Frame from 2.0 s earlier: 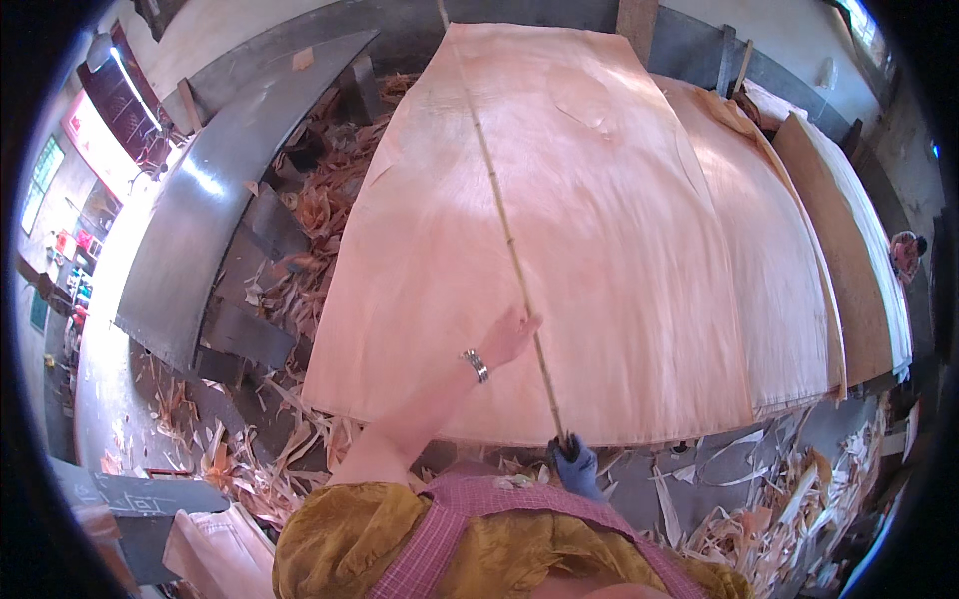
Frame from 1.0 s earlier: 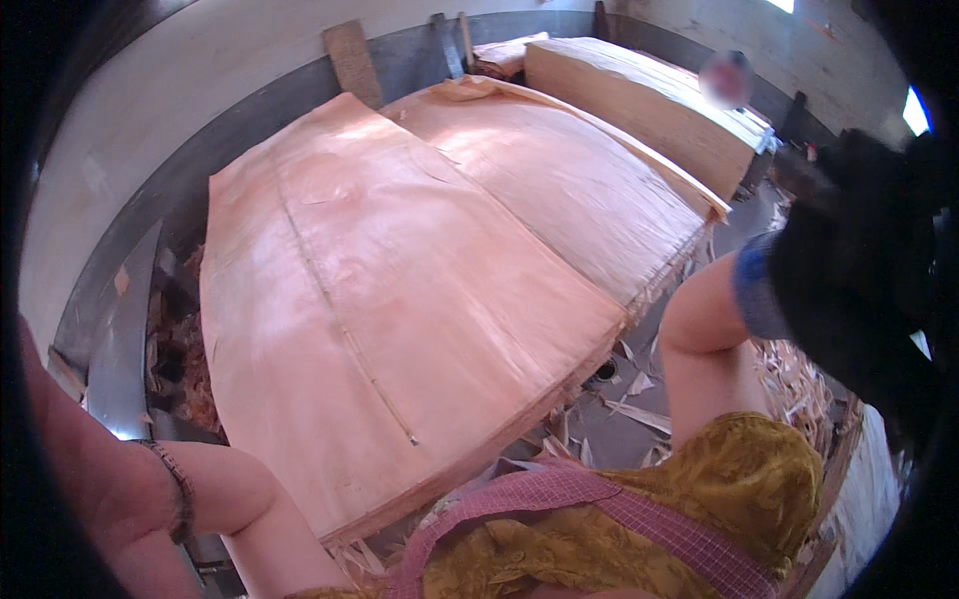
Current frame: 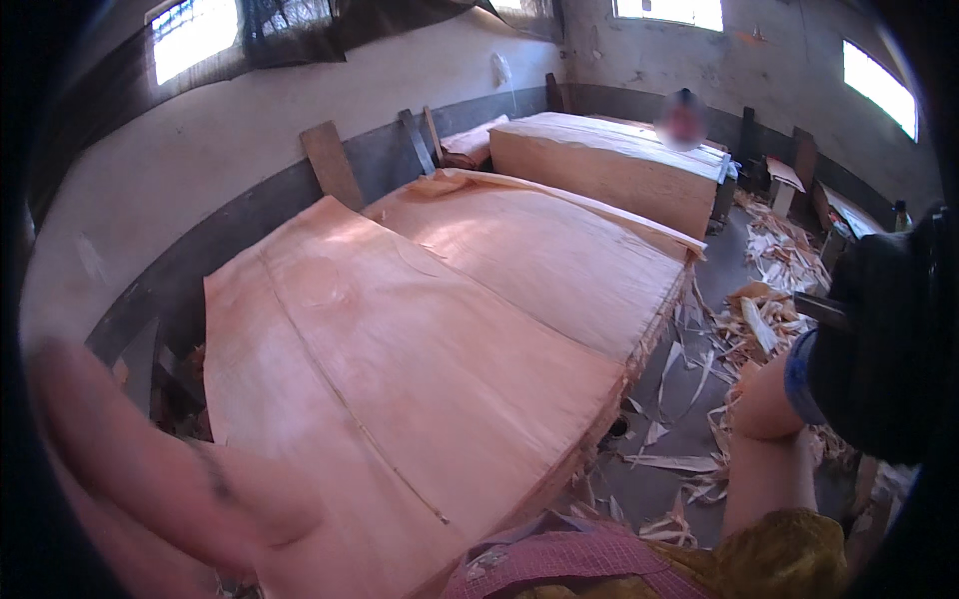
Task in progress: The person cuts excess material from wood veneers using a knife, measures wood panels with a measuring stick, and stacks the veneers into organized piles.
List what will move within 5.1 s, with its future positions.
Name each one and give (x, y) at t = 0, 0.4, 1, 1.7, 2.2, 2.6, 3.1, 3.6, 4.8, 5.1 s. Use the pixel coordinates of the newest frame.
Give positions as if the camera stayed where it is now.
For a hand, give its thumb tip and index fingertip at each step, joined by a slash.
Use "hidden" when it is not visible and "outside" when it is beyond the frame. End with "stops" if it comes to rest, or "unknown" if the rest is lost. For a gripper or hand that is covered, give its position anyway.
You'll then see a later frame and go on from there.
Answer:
black utility knife: (824, 310) (788, 274) (633, 389) (601, 446) (596, 437) (598, 443) (607, 451) (543, 389) hidden hidden
bunch of pink veneer sheets: (397, 374) (397, 374) (397, 374) (397, 374) (397, 374) (415, 397) (405, 386) (404, 381) (391, 363) (372, 351)
left hand: (414, 233)/(362, 126) (526, 204)/(489, 109) (514, 325)/(475, 225) (544, 461)/(518, 432) (562, 444)/(558, 411) (567, 438)/(562, 408) (567, 440)/(555, 411) (540, 437)/(548, 415) (544, 402)/(534, 399) (512, 395)/(492, 392)
right hand: (897, 248)/(873, 156) (742, 260)/(715, 220) (616, 388)/(618, 389) (585, 452)/(585, 450) (579, 439)/(582, 437) (584, 441)/(585, 442) (598, 447)/(597, 446) (553, 398)/(563, 385) (613, 468)/(612, 465) (608, 466)/(608, 468)

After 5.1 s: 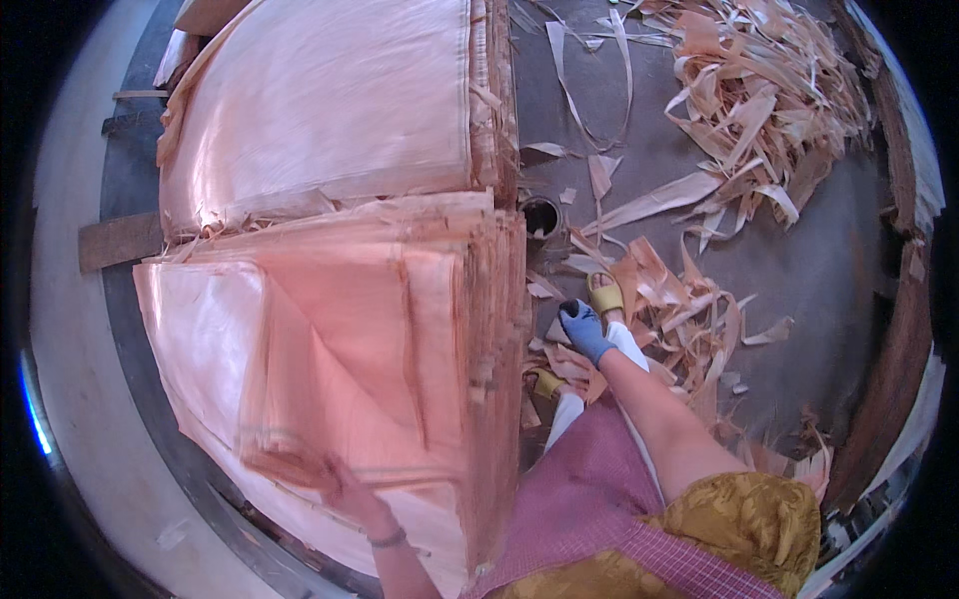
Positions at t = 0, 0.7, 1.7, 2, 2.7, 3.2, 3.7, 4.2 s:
bunch of pink veneer sheets: (255, 382) (262, 379) (256, 382) (239, 410) (278, 413) (272, 407) (264, 393) (287, 389)
narrow veneer strip: hidden hidden (583, 205) (436, 356) (440, 383) (441, 398) hidden hidden
left hand: (331, 458)/(317, 455) (336, 488)/(323, 494) (304, 460)/(263, 465) (311, 456)/(305, 446) (384, 372)/(369, 377) (371, 386)/(359, 385) (414, 369)/(377, 362) (409, 339)/(385, 315)
right hand: (561, 309)/(566, 304) (542, 244)/(541, 242) (626, 240)/(620, 233) (508, 383)/(500, 362) (494, 410)/(506, 386) (474, 409)/(485, 406) (421, 341)/(410, 330) (430, 313)/(418, 295)

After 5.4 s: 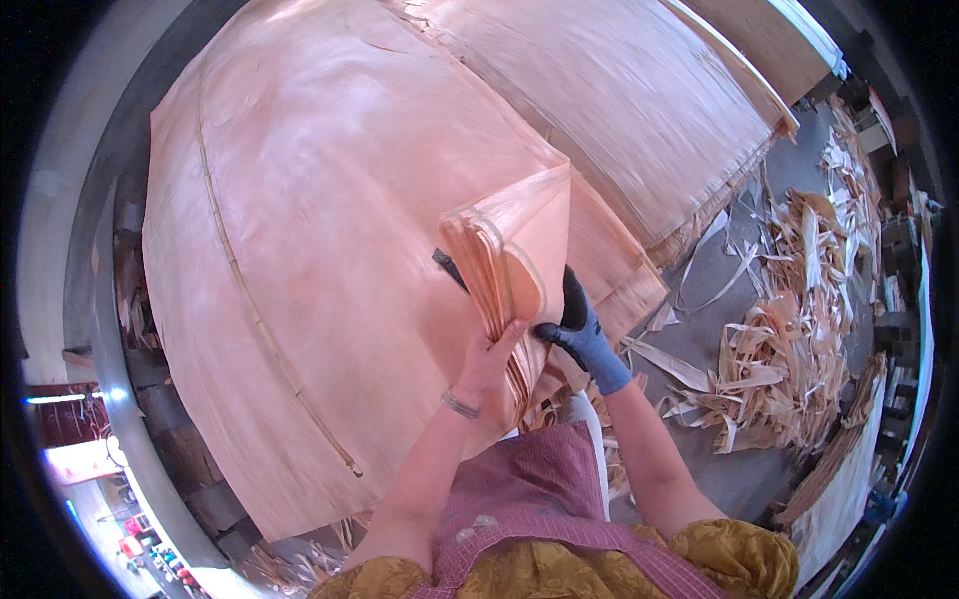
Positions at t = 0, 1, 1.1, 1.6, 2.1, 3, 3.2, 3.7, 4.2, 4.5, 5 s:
bunch of pink veneer sheets: (367, 240) (365, 243) (365, 243) (357, 252) (356, 256) (352, 259) (350, 256) (350, 261) (353, 256) (355, 254) (351, 261)
right hand: (537, 333)/(566, 266) (534, 316)/(552, 277) (542, 316)/(556, 277) (538, 314)/(563, 283) (576, 335)/(606, 311) (540, 320)/(567, 290) (542, 302)/(558, 276) (546, 333)/(562, 308) (553, 305)/(561, 284) (554, 305)/(559, 284) (535, 325)/(552, 297)

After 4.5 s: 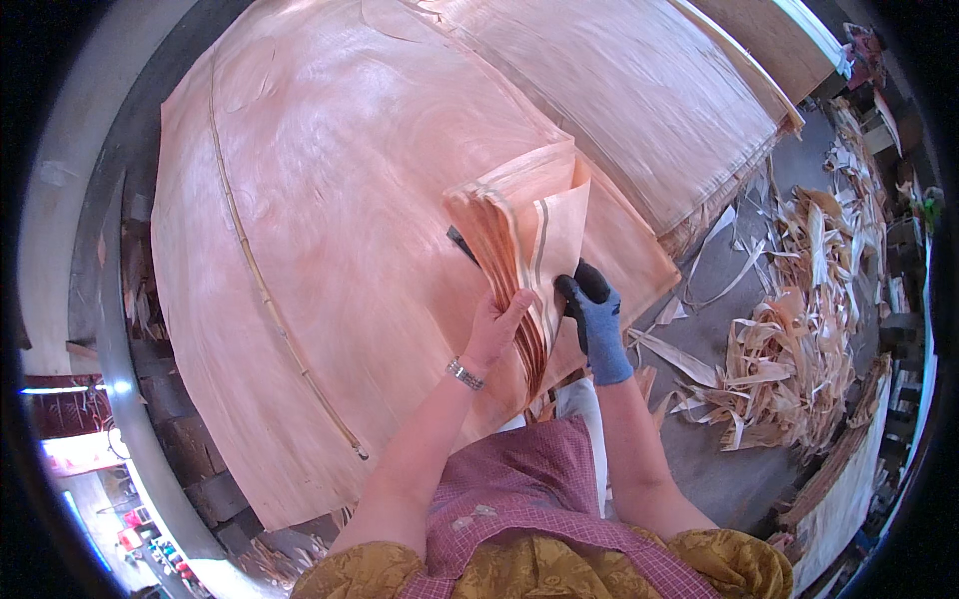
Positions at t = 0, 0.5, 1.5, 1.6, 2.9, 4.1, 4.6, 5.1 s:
right hand: (567, 282)/(571, 263) (549, 299)/(567, 271) (558, 278)/(569, 256) (570, 279)/(583, 257) (559, 284)/(586, 255) (571, 274)/(574, 255) (648, 304)/(664, 286) (566, 275)/(578, 250)

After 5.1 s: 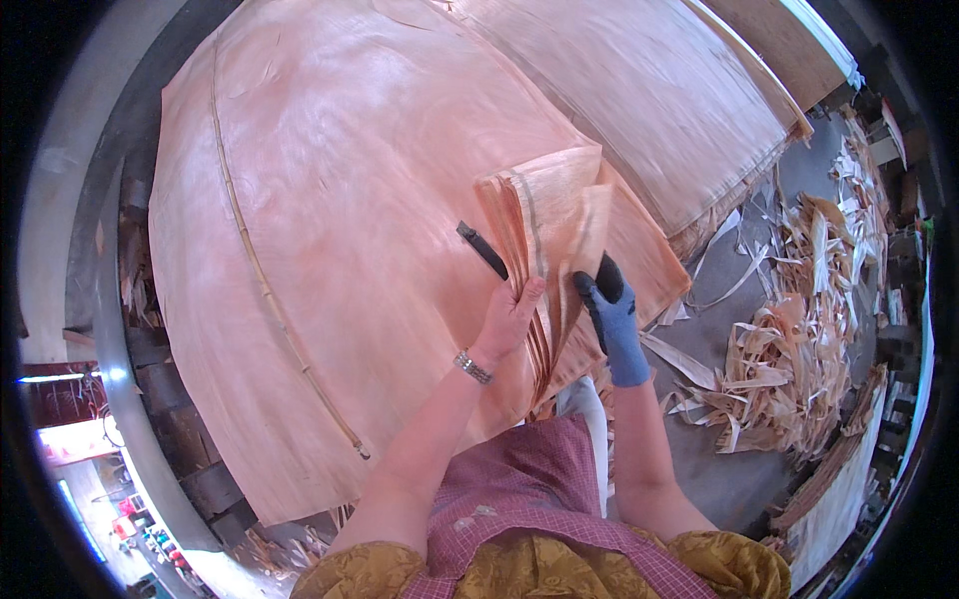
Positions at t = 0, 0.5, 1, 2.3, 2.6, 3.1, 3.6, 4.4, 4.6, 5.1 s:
right hand: (580, 277)/(592, 251) (562, 274)/(581, 248) (608, 308)/(634, 284) (602, 287)/(620, 268) (565, 276)/(588, 255) (575, 272)/(582, 255) (595, 313)/(617, 286) (577, 307)/(607, 275) (565, 268)/(585, 244) (607, 290)/(636, 265)

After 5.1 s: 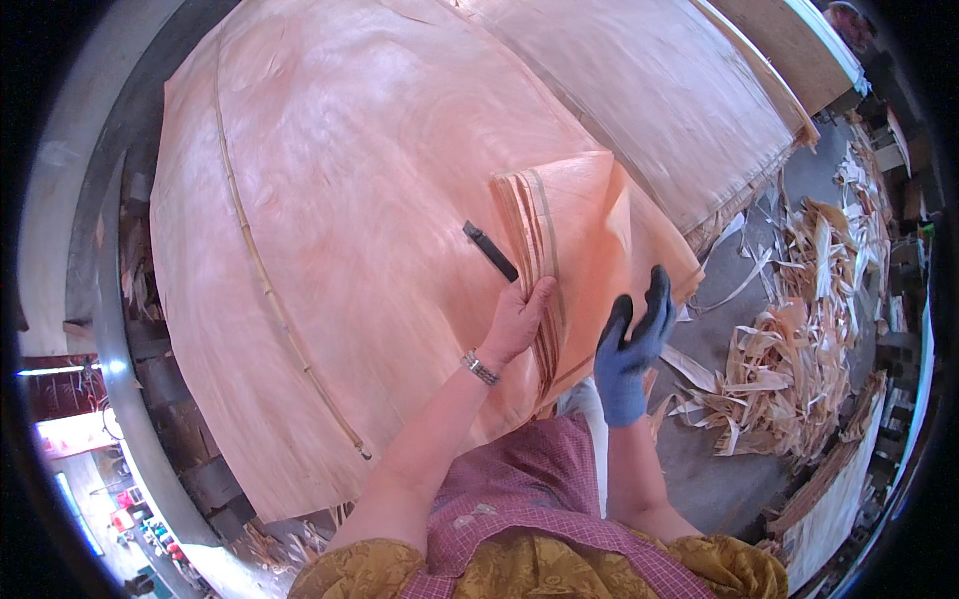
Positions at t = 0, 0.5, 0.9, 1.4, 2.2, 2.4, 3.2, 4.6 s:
right hand: (616, 294)/(645, 271) (589, 273)/(603, 254) (578, 273)/(599, 251) (580, 317)/(607, 285) (571, 290)/(598, 262) (577, 262)/(596, 244) (595, 271)/(616, 253) (601, 273)/(607, 255)

